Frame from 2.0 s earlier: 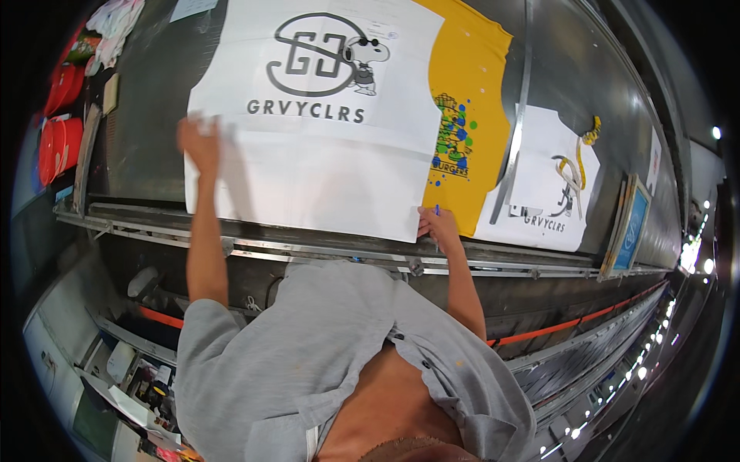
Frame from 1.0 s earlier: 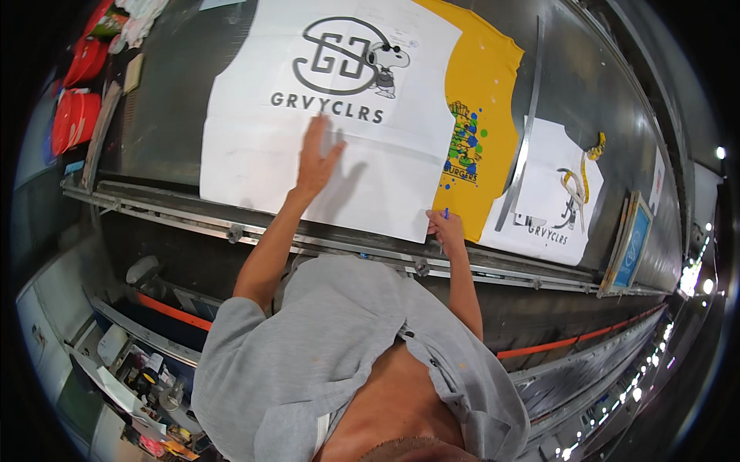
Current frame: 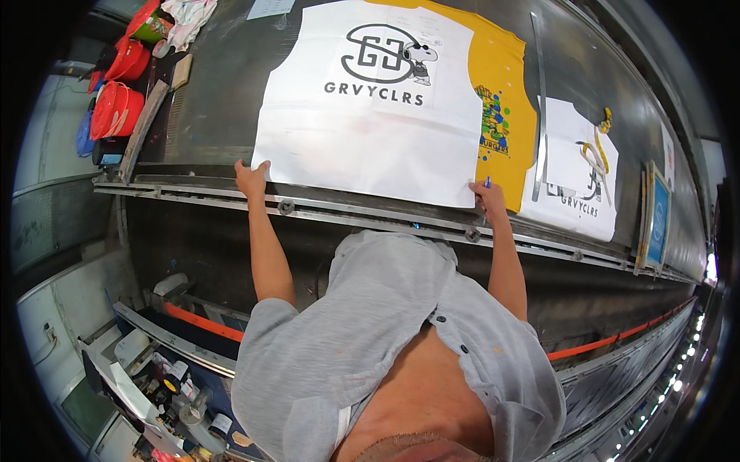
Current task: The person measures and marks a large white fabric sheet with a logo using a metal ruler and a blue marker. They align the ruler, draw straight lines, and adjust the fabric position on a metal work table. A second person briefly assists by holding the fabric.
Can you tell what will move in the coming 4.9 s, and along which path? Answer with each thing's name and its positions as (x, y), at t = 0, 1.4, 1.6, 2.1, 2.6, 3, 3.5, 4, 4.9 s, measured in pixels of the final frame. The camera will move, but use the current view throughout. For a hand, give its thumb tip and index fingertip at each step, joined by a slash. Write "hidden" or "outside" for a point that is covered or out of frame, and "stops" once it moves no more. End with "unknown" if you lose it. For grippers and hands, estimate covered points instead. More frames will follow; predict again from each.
long metal ruler: (542, 104) (542, 105) (543, 100) (557, 112) (477, 120) (482, 104) (489, 75) (479, 63) (478, 60)
blue marker pen: (487, 184) (537, 166) (546, 168) (561, 168) (562, 249) (525, 149) (526, 89) (522, 91) (520, 86)
left hand: (268, 162)/(239, 161) (369, 121)/(369, 94) (368, 117)/(366, 92) (379, 107)/(366, 87) (474, 86)/(486, 90) (461, 86)/(488, 93) (401, 85)/(380, 63) (412, 76)/(389, 57) (408, 78)/(387, 56)
right hand: (470, 184)/(475, 191) (527, 160)/(539, 171) (532, 163)/(545, 171) (549, 167)/(550, 171) (551, 253)/(554, 247) (512, 145)/(519, 159) (511, 88)/(525, 97) (508, 91)/(522, 95) (505, 87)/(521, 96)

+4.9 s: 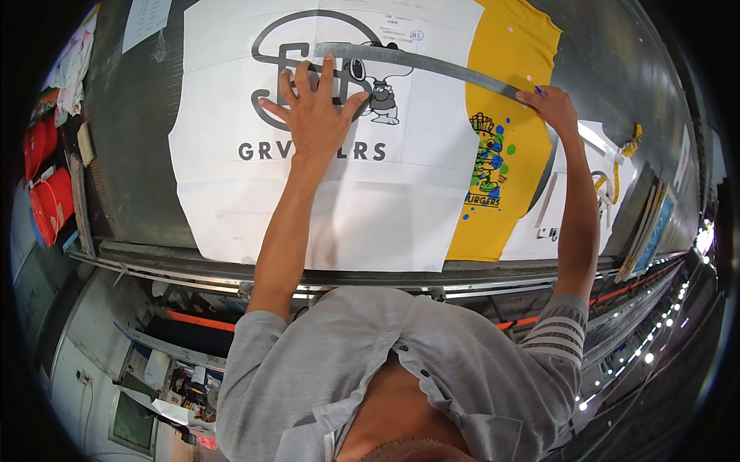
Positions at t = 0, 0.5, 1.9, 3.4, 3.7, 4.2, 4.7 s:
long metal ruler: (486, 82) (484, 83) (475, 82) (477, 81) (477, 82) (478, 81) (488, 128)
blue marker pen: (540, 92) (544, 93) (550, 96) (549, 96) (549, 96) (553, 99) (555, 143)
left hand: (367, 96)/(332, 62) (362, 106)/(326, 69) (364, 108)/(327, 71) (363, 107)/(328, 72) (363, 108)/(328, 71) (369, 103)/(324, 63) (301, 156)/(274, 134)
right hand: (517, 93)/(538, 103) (522, 97)/(540, 107) (528, 98)/(539, 110) (528, 98)/(536, 106) (526, 97)/(535, 106) (532, 99)/(551, 111) (535, 143)/(552, 153)

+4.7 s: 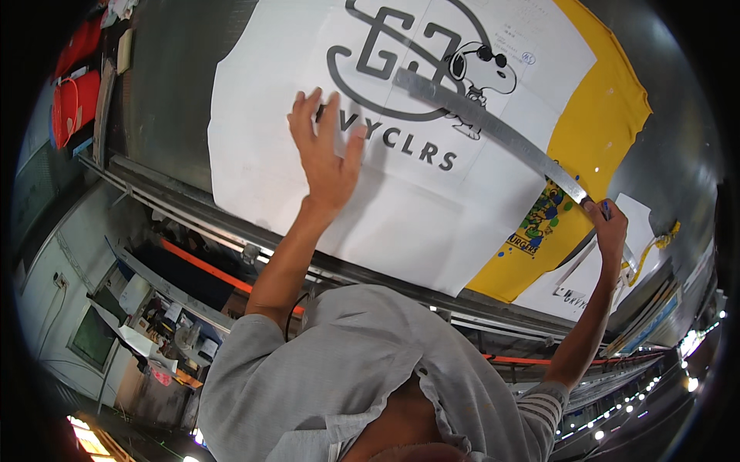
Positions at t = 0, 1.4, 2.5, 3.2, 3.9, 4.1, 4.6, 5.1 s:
long metal ruler: (549, 169) (517, 177) stops
blue marker pen: (606, 210) (584, 218) (584, 210) stops
left hand: (361, 131)/(339, 97) (413, 169)/(389, 125) (406, 166)/(379, 120) stops
right hand: (588, 203)/(599, 217) (566, 211)/(576, 224) (561, 205)/(571, 212) (566, 205)/(571, 208) (567, 207)/(573, 213) (563, 205)/(571, 213) stops

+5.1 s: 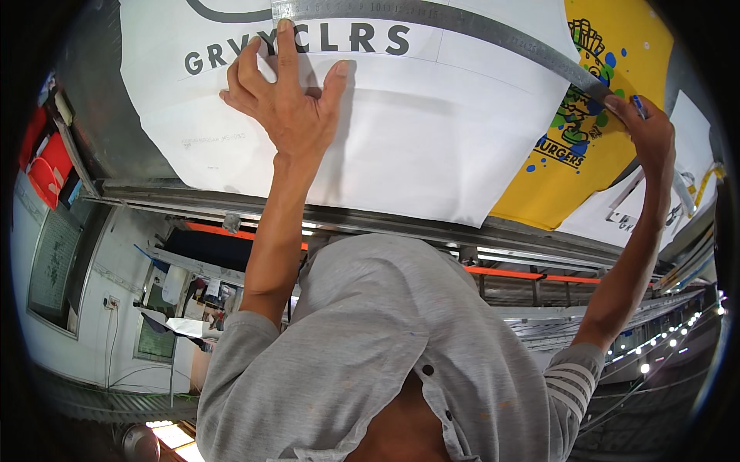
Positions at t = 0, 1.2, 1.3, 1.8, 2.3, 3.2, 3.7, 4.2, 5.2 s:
long metal ruler: (540, 53) (540, 57) (542, 59) (599, 26) hidden hidden hidden hidden hidden
blue marker pen: (639, 107) (639, 110) (636, 114) (683, 104) hidden hidden hidden hidden hidden
left hand: (354, 68)/(293, 28) (351, 72)/(292, 35) (352, 72)/(295, 36) (332, 26)/outside outside outside unknown
right hand: (608, 95)/(619, 111) (607, 101)/(619, 114) (608, 105)/(620, 103) (660, 86)/(675, 108) unknown

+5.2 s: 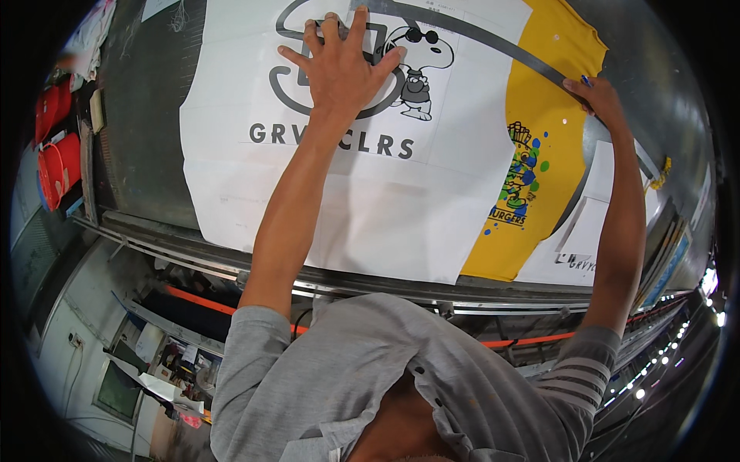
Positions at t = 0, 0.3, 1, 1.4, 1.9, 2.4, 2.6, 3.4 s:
blue marker pen: (586, 81) (588, 84) (590, 89) (589, 89) (591, 94) stops
left hand: (396, 53)/(362, 11) (401, 53)/(364, 11) (398, 60)/(363, 17) (392, 63)/(359, 19) (378, 66)/(354, 22) (384, 65)/(356, 21) (399, 65)/(360, 21) (389, 68)/(360, 23)
right hand: (565, 81)/(585, 102) (567, 84)/(587, 105) (569, 89)/(588, 109) (565, 89)/(586, 109) (568, 93)/(579, 106) (574, 96)/(589, 110) stops

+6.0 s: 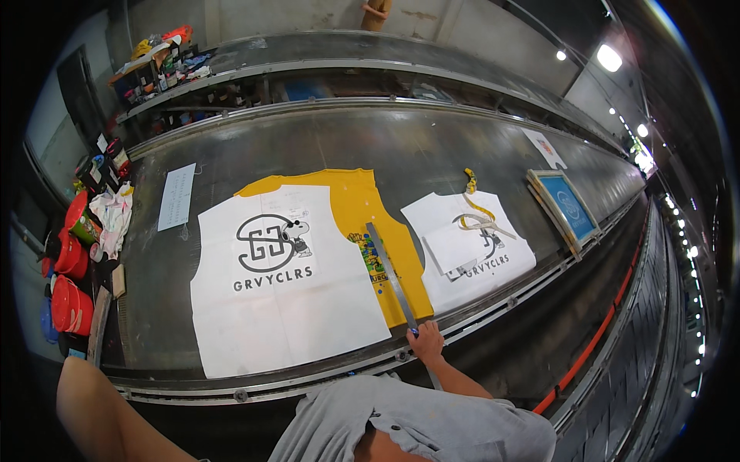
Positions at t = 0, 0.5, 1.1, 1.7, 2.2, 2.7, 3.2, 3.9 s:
long metal ruler: (402, 303) (403, 302) (404, 301) (419, 293) (419, 291) (397, 238) (425, 295) (428, 294)
blue marker pen: (415, 331) (415, 334) (415, 329) (425, 321) (426, 325) (408, 269) (436, 322) (438, 320)
right hand: (410, 331)/(420, 334) (411, 330)/(420, 332) (410, 329)/(419, 331) (418, 322)/(429, 314) (422, 326)/(428, 317) (402, 271)/(406, 261) (430, 320)/(437, 314) (431, 319)/(440, 321)

